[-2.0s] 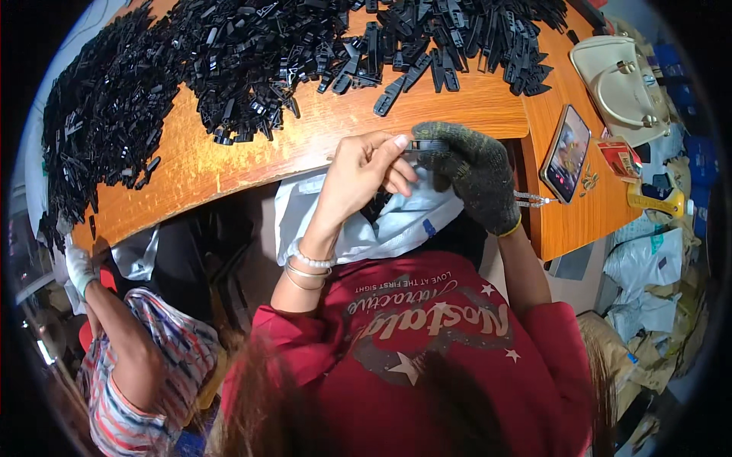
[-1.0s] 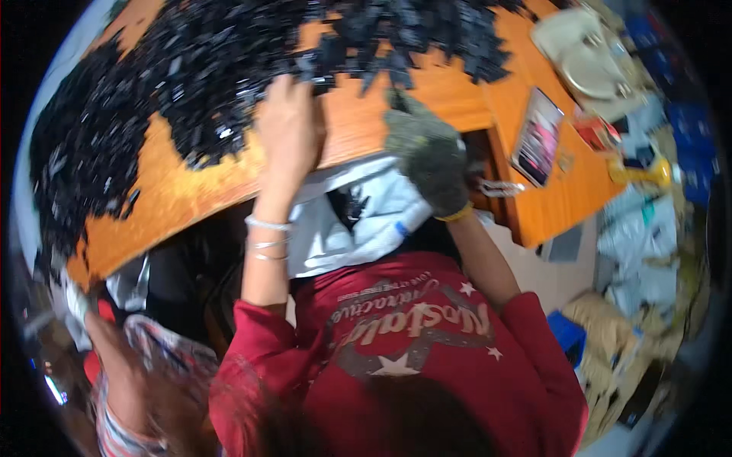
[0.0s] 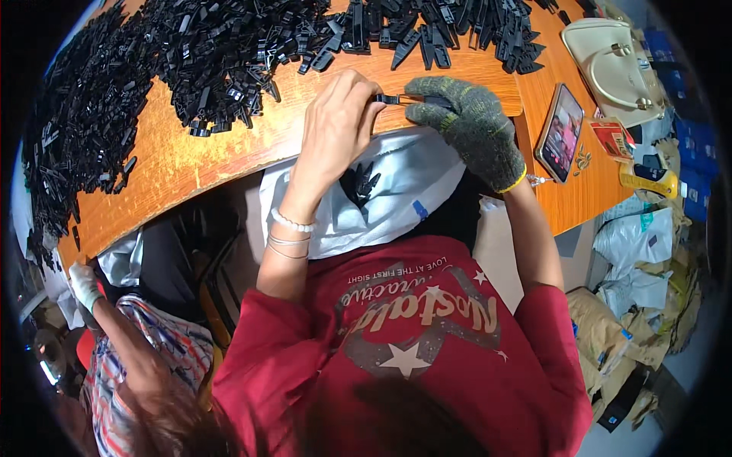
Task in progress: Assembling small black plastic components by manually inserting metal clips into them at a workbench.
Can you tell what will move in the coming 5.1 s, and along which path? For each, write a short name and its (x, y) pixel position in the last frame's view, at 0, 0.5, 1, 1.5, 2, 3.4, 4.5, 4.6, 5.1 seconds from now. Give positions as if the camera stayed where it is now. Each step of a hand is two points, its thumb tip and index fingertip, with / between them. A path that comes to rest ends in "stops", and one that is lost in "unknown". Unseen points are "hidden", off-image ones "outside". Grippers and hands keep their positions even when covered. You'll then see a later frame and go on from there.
black clip body with wire loop: (432, 102) (430, 105) (428, 108) (426, 111) (424, 134) hidden hidden hidden hidden
small black plastic lever: (388, 99) (368, 103) (378, 101) (362, 113) (402, 132) hidden hidden hidden hidden
black clip body with wire loop: hidden hidden hidden hidden hidden (415, 103) (424, 80) (423, 81) (427, 97)
small black plastic lever: hidden hidden hidden hidden hidden hidden (356, 77) (358, 77) (378, 95)
left hand: (381, 106)/(374, 96) (366, 111)/(367, 101) (371, 110)/(372, 98) (337, 104)/(355, 99) (392, 125)/(377, 140) (384, 71)/(378, 70) (355, 84)/(347, 76) (357, 88)/(351, 78) (379, 102)/(370, 90)
right hand: (430, 124)/(415, 108) (383, 124)/(384, 102) (389, 110)/(394, 95) (427, 120)/(409, 92) (409, 155)/(400, 122) (427, 118)/(421, 96) (423, 105)/(420, 84) (427, 105)/(418, 86) (443, 119)/(426, 107)

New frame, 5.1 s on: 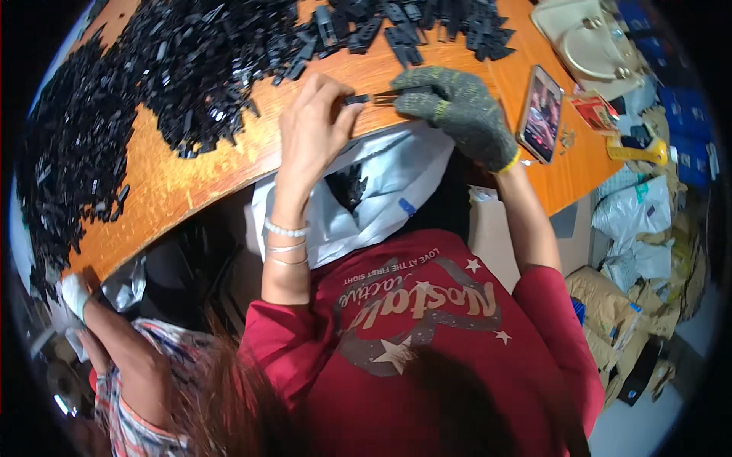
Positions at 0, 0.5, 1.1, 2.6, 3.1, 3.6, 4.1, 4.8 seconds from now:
black clip body with wire loop: hidden hidden hidden hidden (368, 43) (400, 65) (368, 81) (368, 83)
left hand: (357, 106)/(347, 96) (362, 109)/(354, 100) (357, 117)/(358, 103) (378, 45)/(360, 37) (376, 57)/(360, 52) (294, 57)/(265, 40) (329, 62)/(313, 46) (309, 100)/(295, 96)
right hand: (421, 116)/(403, 105) (414, 102)/(397, 87) (375, 128)/(360, 110) (406, 174)/(395, 155) (400, 129)/(389, 98) (385, 95)/(379, 68) (374, 125)/(362, 95) (375, 122)/(361, 100)

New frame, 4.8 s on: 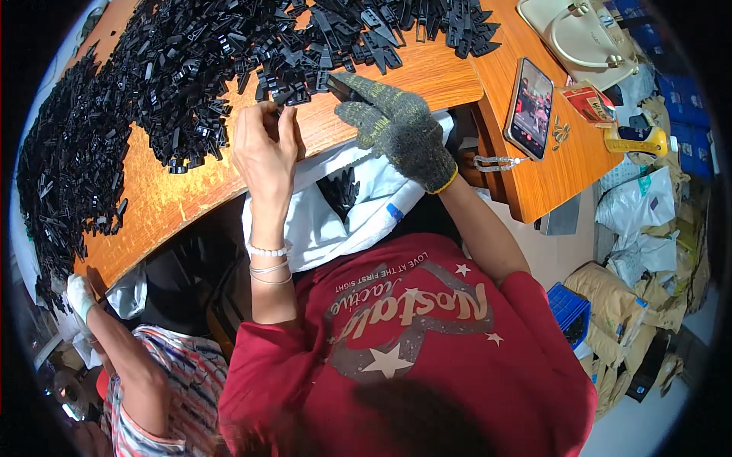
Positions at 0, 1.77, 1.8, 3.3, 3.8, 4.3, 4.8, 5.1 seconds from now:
black clip body with wire loop: hidden hidden hidden (325, 74) (318, 79) (382, 67) (391, 84) (387, 89)
left hand: (289, 111)/(275, 109) (309, 142)/(309, 125) (311, 141)/(313, 123) (356, 130)/(330, 115) (328, 100)/(306, 102) (357, 73)/(339, 63) (358, 101)/(348, 93) (358, 104)/(345, 96)
right hand: (354, 129)/(338, 108) (327, 145)/(325, 128) (323, 146)/(320, 128) (370, 201)/(357, 166) (383, 137)/(366, 117) (386, 100)/(381, 78) (409, 103)/(394, 90) (412, 102)/(389, 98)

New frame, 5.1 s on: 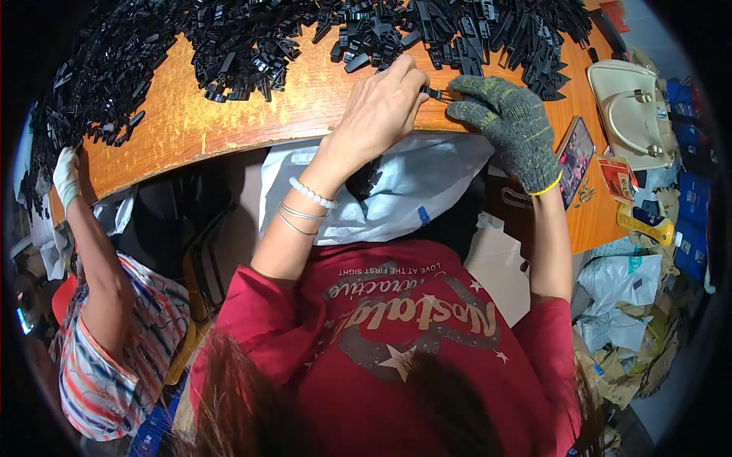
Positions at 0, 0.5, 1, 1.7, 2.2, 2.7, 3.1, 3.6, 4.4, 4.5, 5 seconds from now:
black clip body with wire loop: (460, 97) hidden hidden (479, 120) (467, 131) hidden hidden hidden hidden hidden hidden
small black plastic lever: (432, 93) (421, 95) (425, 92) (427, 106) (446, 126) hidden hidden hidden hidden hidden hidden
black clip body with wire loop: hidden hidden hidden hidden hidden hidden (436, 10) (468, 94) (463, 99) (461, 98) (472, 111)
left hand: (425, 99)/(416, 87) (416, 103)/(414, 92) (420, 102)/(425, 88) (415, 91)/(430, 94) (443, 113)/(437, 125) (442, 38)/(412, 43) (423, 33)/(413, 27) (424, 71)/(430, 57) (431, 99)/(428, 87) (431, 99)/(430, 87) (431, 108)/(428, 101)
right hand: (475, 118)/(457, 106) (444, 119)/(439, 93) (442, 110)/(441, 91) (489, 132)/(476, 108) (468, 144)/(461, 115) (479, 154)/(465, 138) (474, 120)/(469, 101) (476, 115)/(475, 92) (479, 121)/(469, 102) (480, 117)/(468, 100) (450, 115)/(451, 99)

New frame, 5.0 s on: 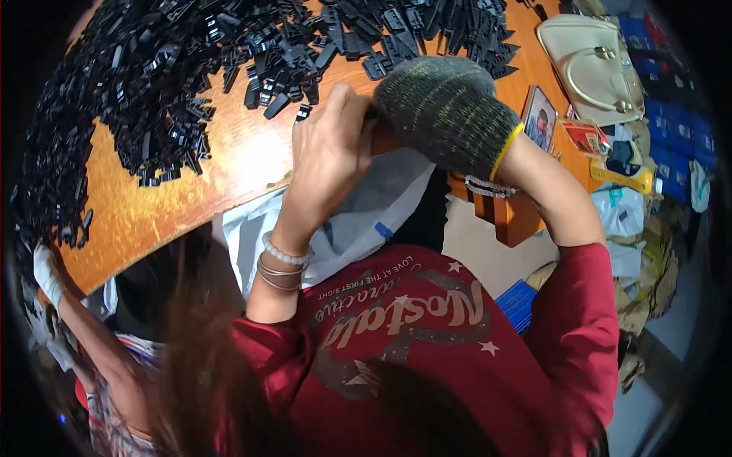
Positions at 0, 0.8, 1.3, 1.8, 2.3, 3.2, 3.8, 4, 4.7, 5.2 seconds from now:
black clip body with wire loop: (416, 115) (440, 138) (431, 152) hidden hidden hidden hidden hidden hidden hidden
small black plastic lever: (371, 113) (382, 136) (409, 149) hidden hidden hidden hidden hidden hidden hidden
black clip body with wire loop: hidden hidden hidden hidden (398, 91) (417, 94) (431, 121) (424, 119) hidden hidden
small black plastic lever: hidden hidden hidden hidden hidden hidden (375, 115) (375, 117) (363, 118) (353, 119)
left hand: (371, 123)/(365, 117) (377, 137)/(377, 129) (409, 145)/(404, 148) (364, 66)/(366, 52) (386, 115)/(394, 98) (376, 84)/(364, 77) (375, 124)/(371, 109) (373, 121)/(370, 108) (348, 132)/(359, 112) (350, 127)/(351, 113)
right hand: (393, 127)/(390, 110) (435, 152)/(424, 121) (427, 165)/(412, 138) (409, 184)/(390, 166) (424, 139)/(412, 113) (428, 120)/(413, 102) (424, 139)/(405, 125) (415, 136)/(403, 117) (373, 150)/(362, 122) (377, 145)/(373, 118)

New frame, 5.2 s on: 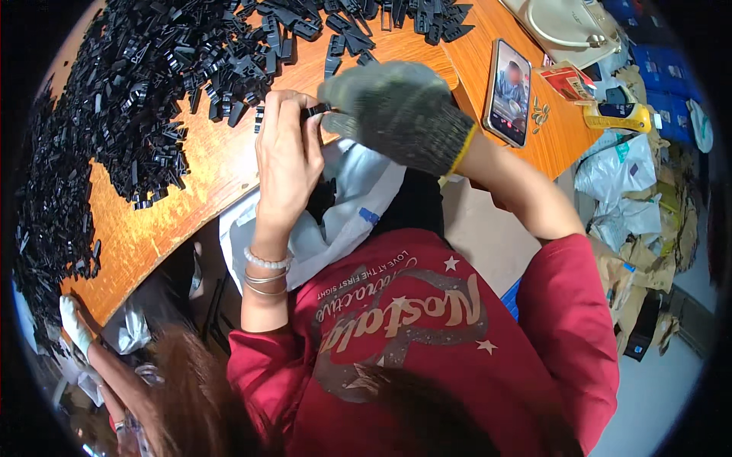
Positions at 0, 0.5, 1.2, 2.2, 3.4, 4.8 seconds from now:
small black plastic lever: (317, 110) (349, 155) hidden hidden hidden hidden
black clip body with wire loop: (334, 55) (334, 55) (334, 55) (361, 96) (359, 106) (372, 130)
small black plastic lever: (260, 118) (260, 118) hidden (267, 111) (314, 119) (317, 143)
left hand: (316, 118)/(313, 104) (329, 146)/(361, 136) (355, 95)/(317, 108) (275, 118)/(257, 120) (315, 125)/(307, 115) (305, 136)/(326, 132)
right hand: (343, 129)/(334, 104) (392, 154)/(375, 126) (373, 194)/(363, 172) (362, 119)/(340, 105) (352, 123)/(344, 98) (364, 140)/(352, 118)

